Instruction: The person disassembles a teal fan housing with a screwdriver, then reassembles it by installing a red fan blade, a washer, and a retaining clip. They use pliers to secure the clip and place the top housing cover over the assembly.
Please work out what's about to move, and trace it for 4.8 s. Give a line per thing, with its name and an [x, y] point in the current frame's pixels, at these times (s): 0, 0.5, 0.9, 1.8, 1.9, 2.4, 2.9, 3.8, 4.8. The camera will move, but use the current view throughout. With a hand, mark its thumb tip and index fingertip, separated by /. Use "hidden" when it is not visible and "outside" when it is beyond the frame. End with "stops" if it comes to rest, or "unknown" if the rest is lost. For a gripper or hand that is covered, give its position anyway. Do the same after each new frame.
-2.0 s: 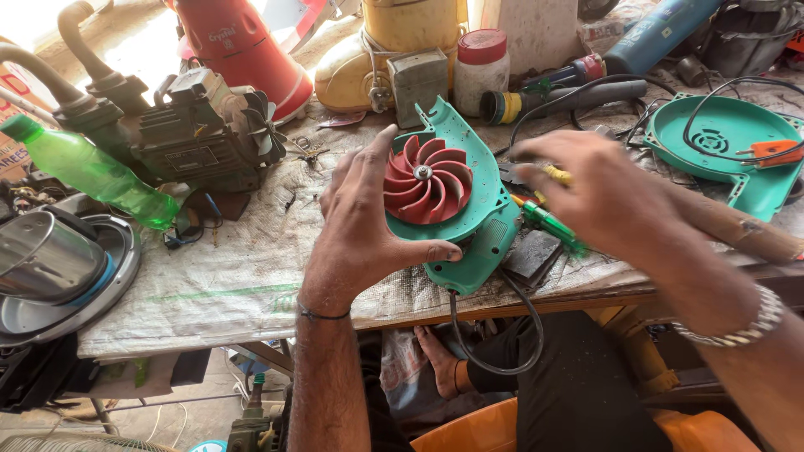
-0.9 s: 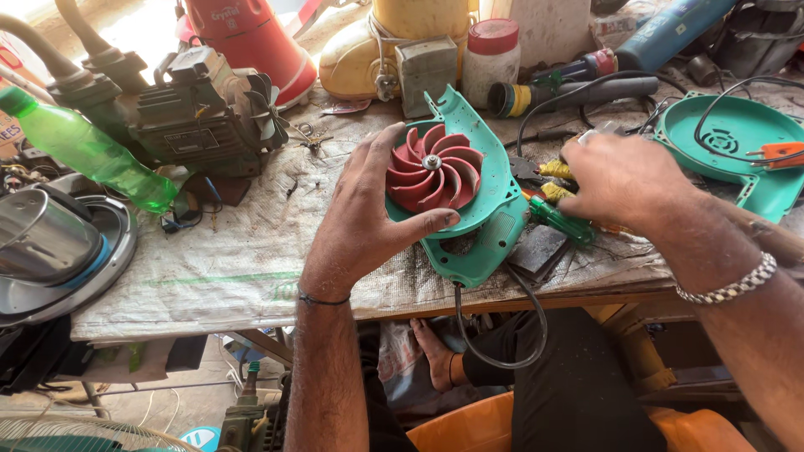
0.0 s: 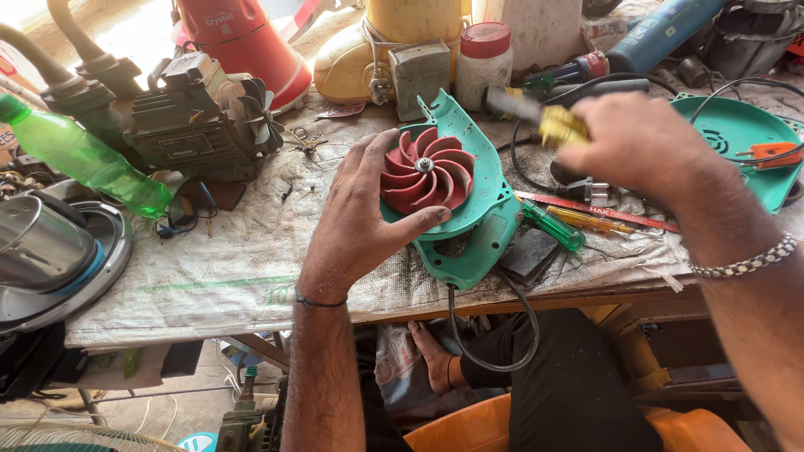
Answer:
pliers with red and yellow handles: [559, 123] [610, 87] [625, 63] [501, 159] [499, 156] [500, 157] [493, 135] [493, 145] [546, 184]
left hand: [448, 218]/[399, 132] [443, 215]/[396, 134] [442, 215]/[398, 134] [436, 212]/[394, 138] [436, 213]/[394, 139] [435, 224]/[396, 145] [440, 224]/[408, 146] [445, 229]/[395, 170] [400, 160]/[361, 119]
right hand: [571, 146]/[582, 128] [618, 36]/[669, 1] [579, 65]/[621, 40] [552, 197]/[519, 166] [550, 196]/[516, 165] [556, 193]/[515, 157] [544, 133]/[505, 96] [553, 154]/[512, 108] [566, 200]/[578, 184]

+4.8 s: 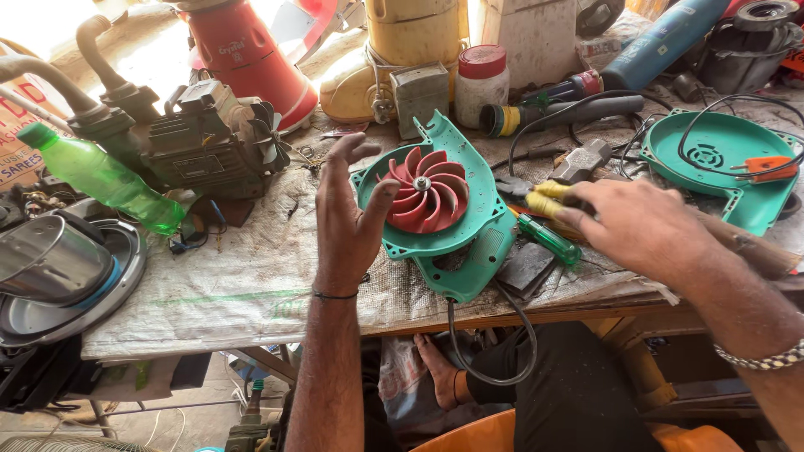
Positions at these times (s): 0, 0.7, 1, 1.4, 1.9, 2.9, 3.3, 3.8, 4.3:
pliers with red and yellow handles: [546, 198] [567, 218] stops
teal housing cover: [722, 157] [722, 157] [722, 157] [722, 157] [722, 157] [722, 157] [725, 152] [703, 89] [618, 63]
left hand: [398, 179]/[362, 141] [387, 182]/[359, 138] [381, 179]/[357, 136] [376, 179]/[356, 138] [372, 176]/[354, 137] [370, 177]/[351, 142] [363, 174]/[346, 147] [367, 175]/[346, 156] [408, 181]/[376, 153]
right hand: [565, 215]/[577, 198] [469, 175]/[476, 106] [489, 142]/[494, 80] [445, 205]/[457, 145] [469, 142]/[462, 156] [539, 133]/[532, 165] [653, 164]/[655, 159] [693, 75]/[701, 59] [667, 76]/[663, 56]

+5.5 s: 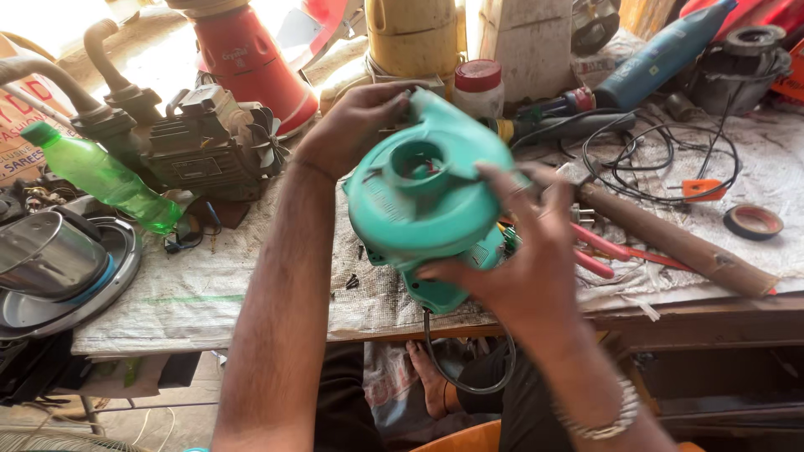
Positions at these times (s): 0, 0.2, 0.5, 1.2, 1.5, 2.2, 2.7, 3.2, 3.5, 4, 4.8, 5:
teal housing cover: [427, 182] [415, 191] [420, 196] stops
left hand: [407, 94]/[427, 91] [427, 103]/[437, 104] [388, 131]/[374, 145] [373, 171]/[364, 175] [378, 181]/[374, 175] [378, 275]/[359, 256] [382, 259]/[368, 267] [385, 241]/[347, 174] [383, 243]/[352, 175] [385, 228]/[353, 174] [385, 211]/[358, 173] [389, 213]/[355, 170]
right hand: [421, 274]/[484, 165] [391, 269]/[463, 187] [393, 267]/[472, 194] [414, 270]/[464, 193] [429, 280]/[469, 189] [487, 242]/[500, 214] [485, 242]/[495, 217] [492, 232]/[491, 222] [492, 231]/[489, 225] [491, 223]/[489, 220] [490, 215]/[479, 186] [492, 215]/[480, 186]

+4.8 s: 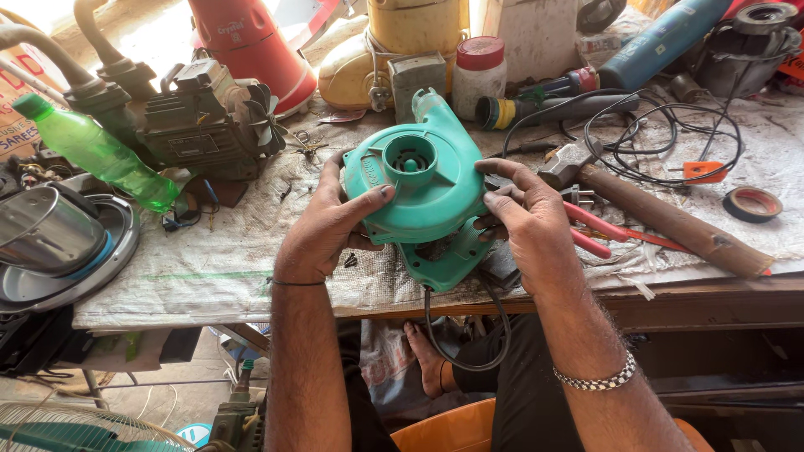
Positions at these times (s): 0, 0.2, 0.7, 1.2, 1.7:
teal blower body: [440, 249] [440, 248] [423, 235] [409, 247] [414, 242]
teal housing cover: [413, 176] [415, 176] [386, 178] [368, 181] [375, 178]
left hand: [385, 189]/[358, 151] [388, 191]/[354, 148] [361, 193]/[344, 155] [342, 195]/[328, 161] [347, 200]/[336, 157]
right hand: [490, 194]/[479, 165] [492, 194]/[480, 165] [540, 187]/[539, 166] outside outside

